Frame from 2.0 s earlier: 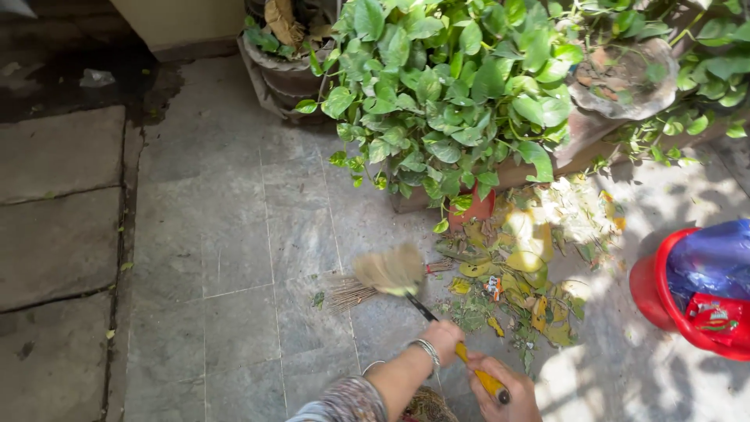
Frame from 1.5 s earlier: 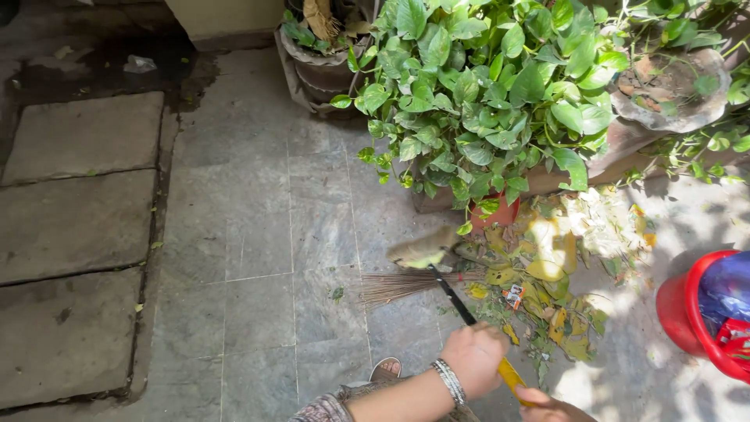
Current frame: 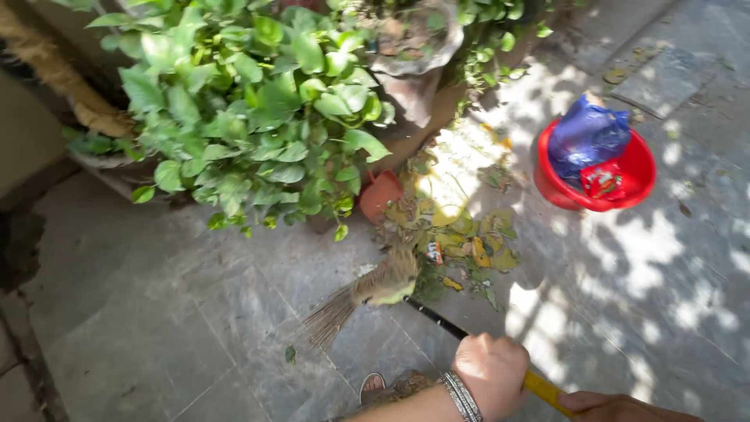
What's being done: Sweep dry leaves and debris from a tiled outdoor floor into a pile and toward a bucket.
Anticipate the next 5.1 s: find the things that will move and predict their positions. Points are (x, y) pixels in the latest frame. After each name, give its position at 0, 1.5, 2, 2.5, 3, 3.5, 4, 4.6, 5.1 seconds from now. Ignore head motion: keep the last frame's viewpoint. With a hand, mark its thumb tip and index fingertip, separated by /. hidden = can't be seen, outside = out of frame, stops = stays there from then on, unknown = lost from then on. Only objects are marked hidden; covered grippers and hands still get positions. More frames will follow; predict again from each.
broom with black and yellow handle: (450, 327) (628, 367) (575, 243) (617, 193) (642, 237) (648, 222) outside (647, 180) (669, 181)
large pile of dry leaves and debris: (451, 223) (530, 211) (516, 170) (525, 131) (522, 156) (559, 149) (585, 149) (573, 148) (559, 131)
left hand: (518, 386)/(508, 368) (701, 421)/(705, 411) (594, 285)/(596, 279) (655, 237)/(653, 223) (668, 273)/(665, 271) (679, 266)/(677, 257) outside (634, 226)/(641, 211) (725, 208)/(718, 204)

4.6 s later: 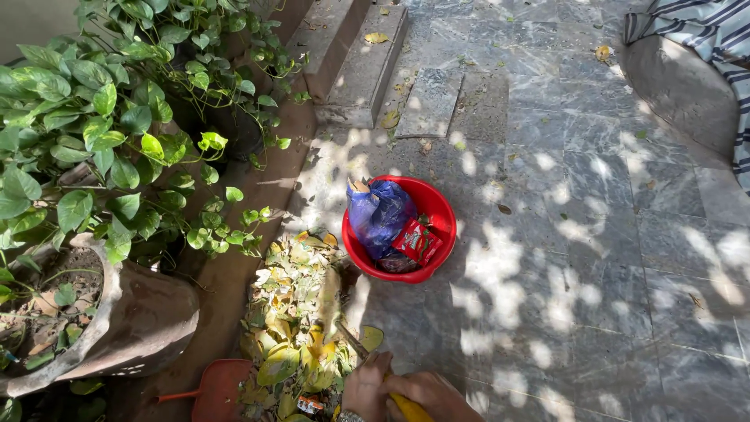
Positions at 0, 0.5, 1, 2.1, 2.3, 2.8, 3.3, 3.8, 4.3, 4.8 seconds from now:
broom with black and yellow handle: (359, 349) (383, 331) (418, 319) (581, 257) (586, 246) (584, 194) (605, 134) (616, 113) (687, 101) outside
large pile of dry leaves and debris: (295, 328) (296, 289) (296, 289) (296, 289) (296, 289) hidden hidden hidden hidden hidden
left hand: (388, 386)/(390, 359) (437, 341)/(435, 331) (475, 347)/(479, 344) (627, 299)/(601, 297) (634, 278)/(612, 281) (652, 224)/(648, 220) (645, 169)/(657, 161) (657, 140)/(667, 133) (720, 130)/(724, 129) outside

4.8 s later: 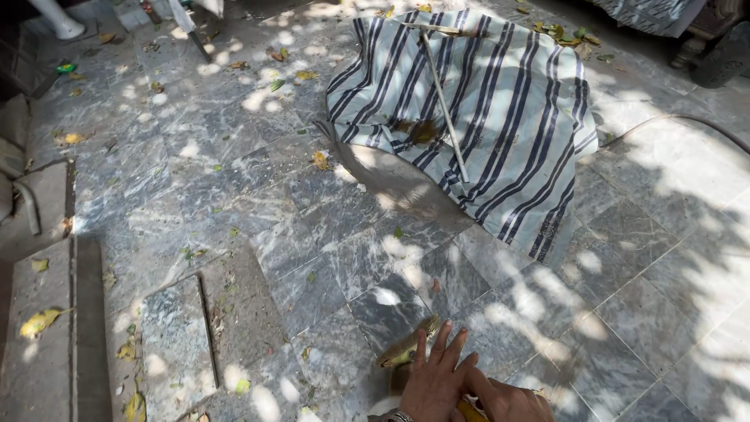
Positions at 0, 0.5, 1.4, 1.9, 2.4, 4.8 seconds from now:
broom with black and yellow handle: (415, 354) (437, 303) (588, 226) (702, 195) (734, 182) outside
left hand: (466, 383)/(472, 355) (500, 322)/(505, 295) (619, 288)/(662, 269) (734, 244)/outside outside/(741, 197) outside
right hand: (459, 403)/(462, 374) (481, 314)/(489, 310) (599, 281)/(606, 288) (712, 256)/(714, 250) (739, 219)/(737, 210) unknown

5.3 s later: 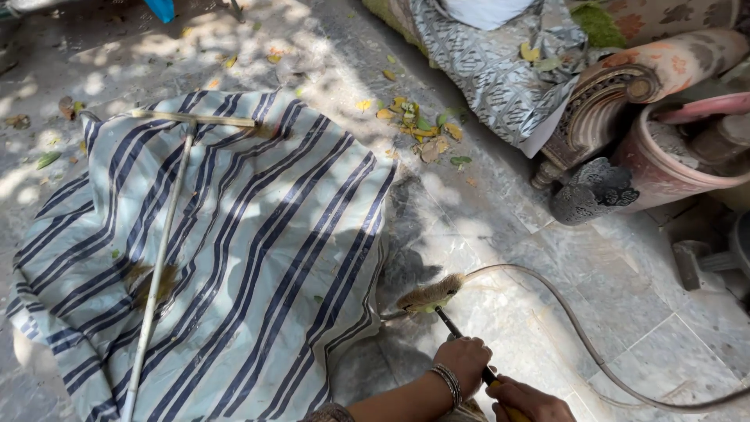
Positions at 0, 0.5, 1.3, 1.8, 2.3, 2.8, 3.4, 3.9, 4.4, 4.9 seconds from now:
broom with black and yellow handle: (456, 333) (491, 269) (508, 249) (512, 201) (518, 124) (511, 101) (510, 81) (489, 42) (493, 8) outside
small pile of yellow and green leaves: (424, 128) (424, 128) (424, 128) (424, 128) (424, 128) (424, 128) (424, 128) (457, 10) (423, 117) (423, 117)
left hand: (493, 371)/(481, 364) (519, 292)/(513, 294) (537, 269)/(532, 268) (538, 212)/(536, 210) (539, 151)/(539, 151) (529, 126)/(528, 127) (524, 107)/(530, 102) (506, 60)/(506, 56) (505, 33)/(507, 29) (518, 19)/(525, 15)
right hand: (499, 404)/(491, 387) (537, 324)/(530, 311) (560, 279)/(552, 271) (558, 230)/(553, 231) (533, 143)/(533, 138) (529, 105)/(526, 103) (525, 85)/(519, 83) (530, 54)/(525, 48) (534, 11)/(530, 3) outside

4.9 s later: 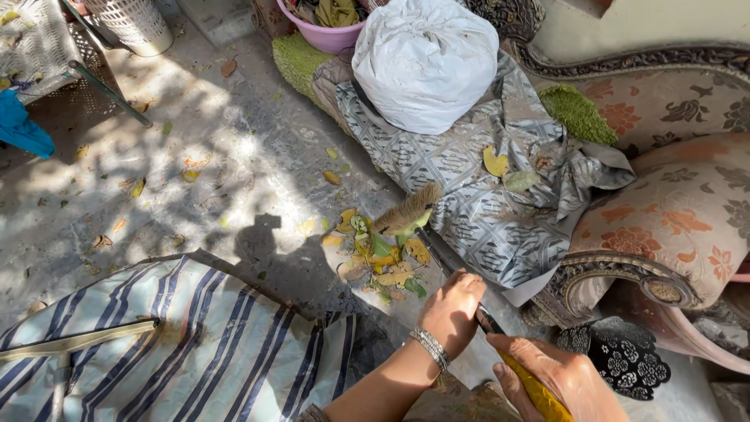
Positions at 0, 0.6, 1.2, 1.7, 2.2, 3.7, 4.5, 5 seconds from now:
broom with black and yellow handle: (451, 274) (614, 256) (611, 244) (622, 289) (644, 265) (633, 265) (572, 278) (537, 321)
left hand: (470, 304)/(481, 287) (604, 300)/(624, 282) (612, 284)/(623, 264) (595, 285)/(596, 278) (650, 299)/(656, 290) (643, 300)/(647, 292) (591, 302)/(589, 296) (571, 342)/(569, 339)
right hand: (500, 366)/(494, 339) (669, 372)/(667, 342) (704, 361)/(697, 336) (695, 322)/(669, 305) (732, 371)/(714, 354) (718, 355)/(702, 340) (656, 339)/(640, 328) (608, 361)/(602, 352)

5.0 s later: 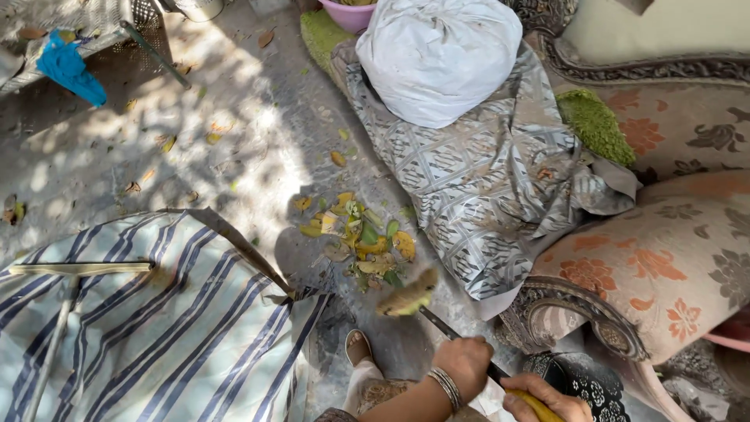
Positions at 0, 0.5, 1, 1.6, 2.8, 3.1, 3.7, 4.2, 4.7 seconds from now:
broom with black and yellow handle: (454, 336) (457, 344) (353, 260) (333, 254) (394, 244) (397, 242) (317, 181) (231, 149) (258, 176)
small pile of yellow and green leaves: (361, 240) (361, 240) (341, 223) (310, 193) (310, 193) (310, 193) (289, 175) (193, 141) (138, 131)
left hand: (481, 365)/(482, 362) (466, 353)/(465, 354) (374, 279)/(377, 272) (353, 269)/(357, 265) (425, 279)/(426, 272) (414, 257)/(414, 255) (339, 200)/(338, 196) (264, 174)/(263, 165) (277, 179)/(277, 182)
right hand: (507, 394)/(508, 383) (460, 355)/(463, 350) (381, 287)/(377, 279) (359, 261)/(358, 258) (377, 234)/(388, 236) (373, 222)/(382, 229) (299, 179)/(297, 174) (233, 151)/(229, 146) (249, 165)/(250, 165)

